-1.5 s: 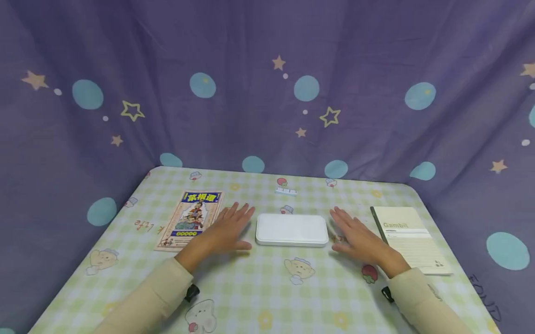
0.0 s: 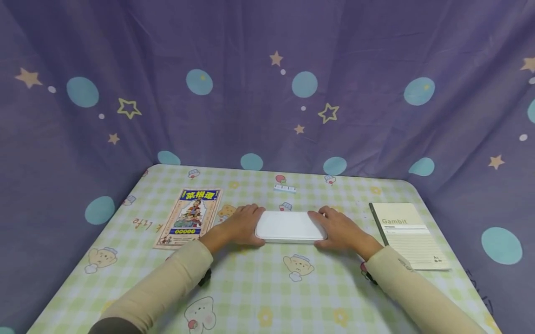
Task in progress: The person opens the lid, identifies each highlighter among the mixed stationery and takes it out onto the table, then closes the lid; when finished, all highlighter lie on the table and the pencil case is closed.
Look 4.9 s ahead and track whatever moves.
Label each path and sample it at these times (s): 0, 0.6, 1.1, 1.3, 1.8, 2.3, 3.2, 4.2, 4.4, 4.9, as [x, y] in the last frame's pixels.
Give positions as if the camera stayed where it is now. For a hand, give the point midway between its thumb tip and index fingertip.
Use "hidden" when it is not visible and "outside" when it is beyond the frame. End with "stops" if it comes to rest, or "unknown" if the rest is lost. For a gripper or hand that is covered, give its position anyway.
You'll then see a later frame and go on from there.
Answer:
right hand: [306, 228] [306, 227] [308, 226] [310, 225] [310, 220] [311, 205] [308, 188] [314, 194] [313, 196] [303, 208]

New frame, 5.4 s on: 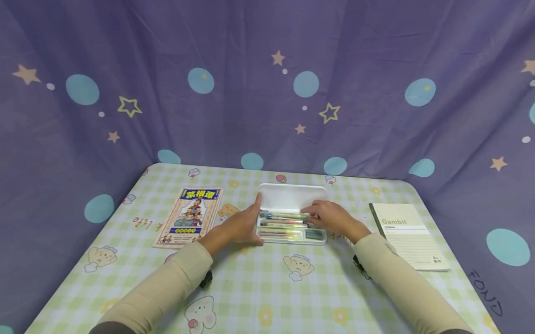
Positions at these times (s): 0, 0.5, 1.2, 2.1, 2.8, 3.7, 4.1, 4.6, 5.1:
yellow highlighter: [288, 214] [288, 214] [288, 215] [293, 214] [304, 215] [331, 218] [344, 219] [348, 221] [348, 223]
right hand: [298, 217] [297, 219] [297, 220] [303, 214] [312, 217] [338, 220] [351, 221] stops

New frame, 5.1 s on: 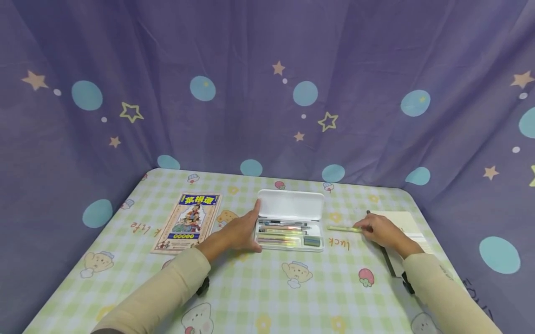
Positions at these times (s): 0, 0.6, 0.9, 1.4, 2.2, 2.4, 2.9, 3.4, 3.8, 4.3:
right hand: [352, 230] [350, 225] [339, 222] [316, 221] [292, 226] [289, 227] [286, 229] [286, 230] [287, 228] [294, 226]

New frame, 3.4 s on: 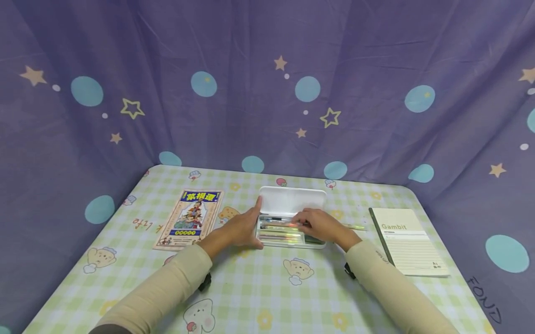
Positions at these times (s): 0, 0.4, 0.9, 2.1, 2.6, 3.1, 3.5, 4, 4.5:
orange highlighter: [283, 225] [284, 224] [290, 222] [330, 223] [344, 226] [348, 230] stops
right hand: [287, 227] [289, 225] [296, 223] [334, 226] [348, 229] [354, 231] [356, 231] [354, 229] [335, 223]

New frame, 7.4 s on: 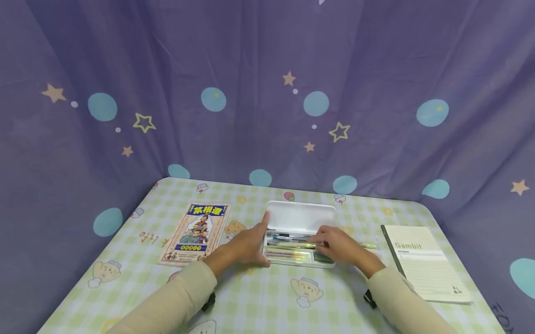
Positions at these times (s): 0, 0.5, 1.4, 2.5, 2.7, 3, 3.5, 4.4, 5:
yellow highlighter: [297, 245] [310, 239] [345, 243] [358, 245] stops
right hand: [305, 245] [319, 242] [353, 246] [367, 246] [367, 245] [360, 242] [339, 240] [307, 249] [300, 253]

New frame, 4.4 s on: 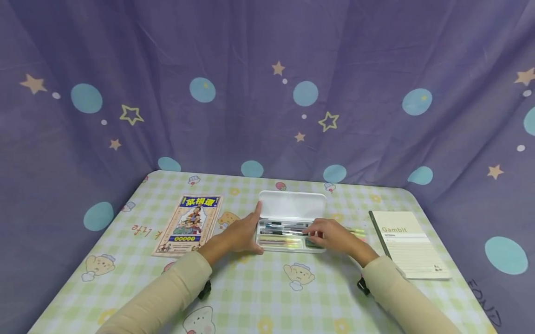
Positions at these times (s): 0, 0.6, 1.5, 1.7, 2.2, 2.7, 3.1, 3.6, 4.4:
yellow highlighter: [281, 238] [281, 238] [281, 239] [281, 239] [284, 239] [294, 236] [308, 234] [326, 235] [350, 238]
right hand: [299, 237] [292, 241] [290, 243] [288, 241] [291, 238] [300, 234] [315, 233] [333, 235] [359, 239]

